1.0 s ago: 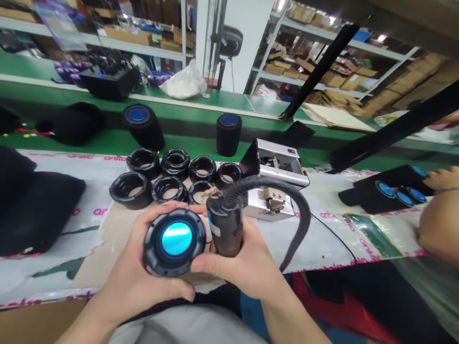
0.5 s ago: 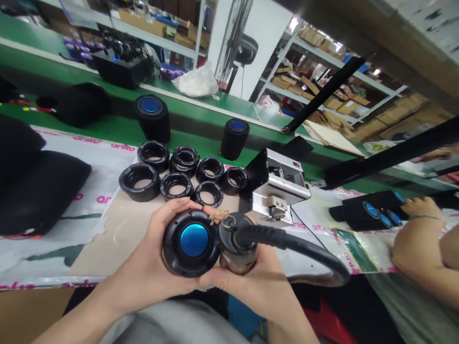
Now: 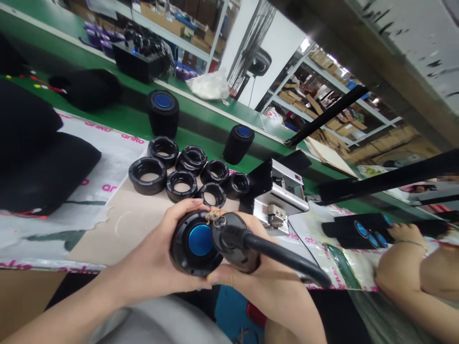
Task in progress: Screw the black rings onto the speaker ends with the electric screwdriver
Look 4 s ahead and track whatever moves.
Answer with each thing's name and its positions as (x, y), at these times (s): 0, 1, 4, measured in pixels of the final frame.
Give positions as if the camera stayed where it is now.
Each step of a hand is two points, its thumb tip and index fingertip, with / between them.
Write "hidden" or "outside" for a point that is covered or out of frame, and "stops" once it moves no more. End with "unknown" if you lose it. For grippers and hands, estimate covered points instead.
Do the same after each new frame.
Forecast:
black corded electric screwdriver: (235, 243) outside outside
black cylindrical speaker with blue end: (199, 243) (218, 250) (247, 243)
black plastic ring: (196, 245) (217, 250) (247, 242)
left hand: (211, 279)/(199, 200) (228, 263)/(221, 215) (254, 261)/(249, 214)
right hand: (205, 273)/(215, 218) outside/(428, 262) outside/(440, 216)

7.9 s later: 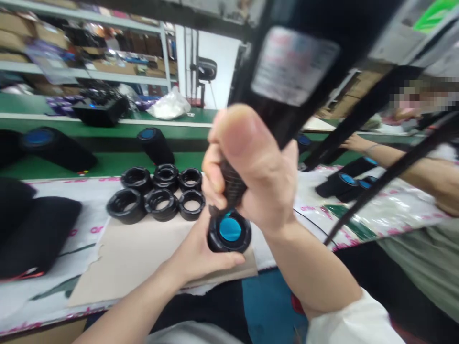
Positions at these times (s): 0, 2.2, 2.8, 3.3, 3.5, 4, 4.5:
black corded electric screwdriver: hidden (196, 194) (219, 236) (231, 244) (222, 248) (229, 242) (245, 231)
black cylindrical speaker with blue end: (229, 231) (205, 148) stops
black cylindrical speaker with blue end: (156, 146) (104, 118) (144, 251) (143, 254) (142, 254) (153, 251) (157, 256)
black plastic ring: (192, 204) (191, 207) (215, 242) (221, 246) (218, 245) (221, 243) (226, 231)
left hand: (248, 256)/(232, 205) (111, 123)/(27, 54) (166, 268)/(130, 220) (146, 286)/(141, 221) (158, 283)/(143, 221) (171, 261)/(145, 221) (177, 270)/(148, 218)

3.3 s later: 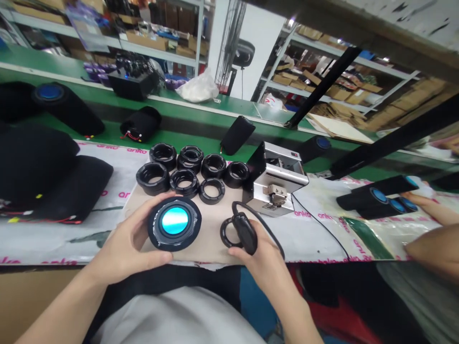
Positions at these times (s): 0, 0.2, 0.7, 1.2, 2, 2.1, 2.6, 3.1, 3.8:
black corded electric screwdriver: (245, 233) (235, 236) (241, 231) (265, 224) (238, 212) (238, 213) (231, 214) (230, 218) (229, 218)
black cylindrical speaker with blue end: (174, 224) (172, 223) (177, 222) (184, 228) (206, 220) (205, 220) (204, 224) stops
black plastic ring: (233, 233) (230, 232) (234, 231) (244, 220) (208, 222) (207, 222) (203, 226) (198, 228) (197, 228)
left hand: (173, 252)/(170, 194) (183, 253)/(172, 195) (196, 236)/(174, 195) (201, 245)/(177, 193) (219, 239)/(196, 191) (218, 238)/(195, 191) (222, 245)/(196, 196) (221, 248)/(193, 195) (225, 254)/(191, 191)
right hand: (236, 246)/(241, 219) (229, 247)/(233, 226) (230, 246)/(243, 221) (237, 237)/(250, 212) (213, 250)/(223, 192) (211, 248)/(221, 194) (209, 252)/(217, 193) (209, 246)/(212, 200) (205, 250)/(213, 201)

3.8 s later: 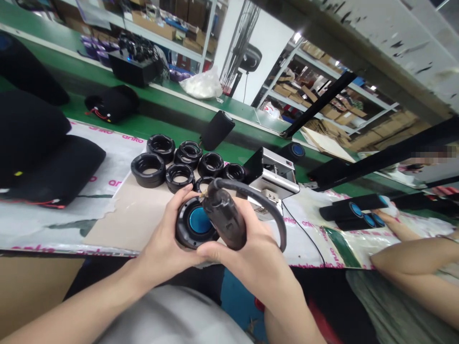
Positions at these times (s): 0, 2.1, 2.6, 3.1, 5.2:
black corded electric screwdriver: (225, 217) hidden hidden outside hidden
black cylindrical speaker with blue end: (197, 223) (210, 216) (212, 215) (206, 212) (215, 210)
black plastic ring: (196, 224) (212, 215) (213, 214) (208, 212) (217, 209)
left hand: (218, 252)/(191, 187) (254, 233)/(253, 198) (250, 233)/(249, 197) (252, 234)/(250, 197) (258, 242)/(247, 197)

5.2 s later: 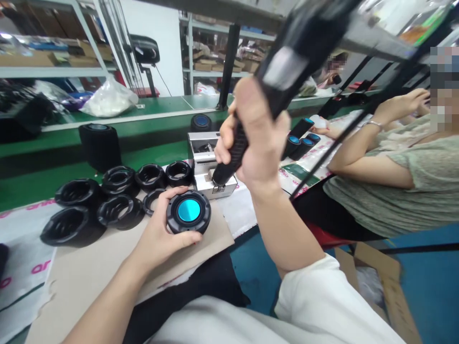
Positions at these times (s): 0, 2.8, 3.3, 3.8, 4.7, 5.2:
black corded electric screwdriver: hidden (251, 187) (170, 191) (153, 197) (161, 226) (158, 227)
black cylindrical speaker with blue end: (189, 213) (183, 134) stops
black cylindrical speaker with blue end: (100, 146) (100, 146) hidden hidden (143, 243) (149, 245)
black plastic ring: (189, 212) (182, 125) stops
black plastic ring: (153, 202) (153, 202) (153, 202) (151, 206) (126, 246) (128, 248)
left hand: (204, 229)/(185, 191) (22, 105)/(10, 114) unknown

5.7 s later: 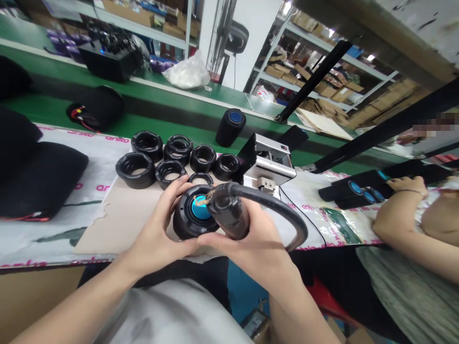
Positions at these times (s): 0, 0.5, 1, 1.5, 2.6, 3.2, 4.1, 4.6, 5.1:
black corded electric screwdriver: (229, 212) (242, 205) (244, 212) (246, 205) (240, 208) (243, 205) (238, 216) (239, 217) (237, 222)
black plastic ring: (197, 210) (199, 211) (201, 211) (199, 213) (198, 215) (198, 214) (196, 218) stops
left hand: (205, 236)/(187, 178) (205, 237)/(204, 184) (208, 244)/(196, 173) (206, 260)/(190, 175) (206, 263)/(195, 180) (206, 259)/(191, 178) (205, 268)/(190, 180) (206, 250)/(203, 189) (209, 260)/(206, 190)
right hand: (199, 235)/(214, 192) (205, 234)/(219, 185) (204, 232)/(224, 188) (207, 236)/(223, 186) (207, 235)/(216, 191) (206, 237)/(219, 186) (201, 241)/(213, 201) (201, 243)/(216, 199) (199, 248)/(212, 204)

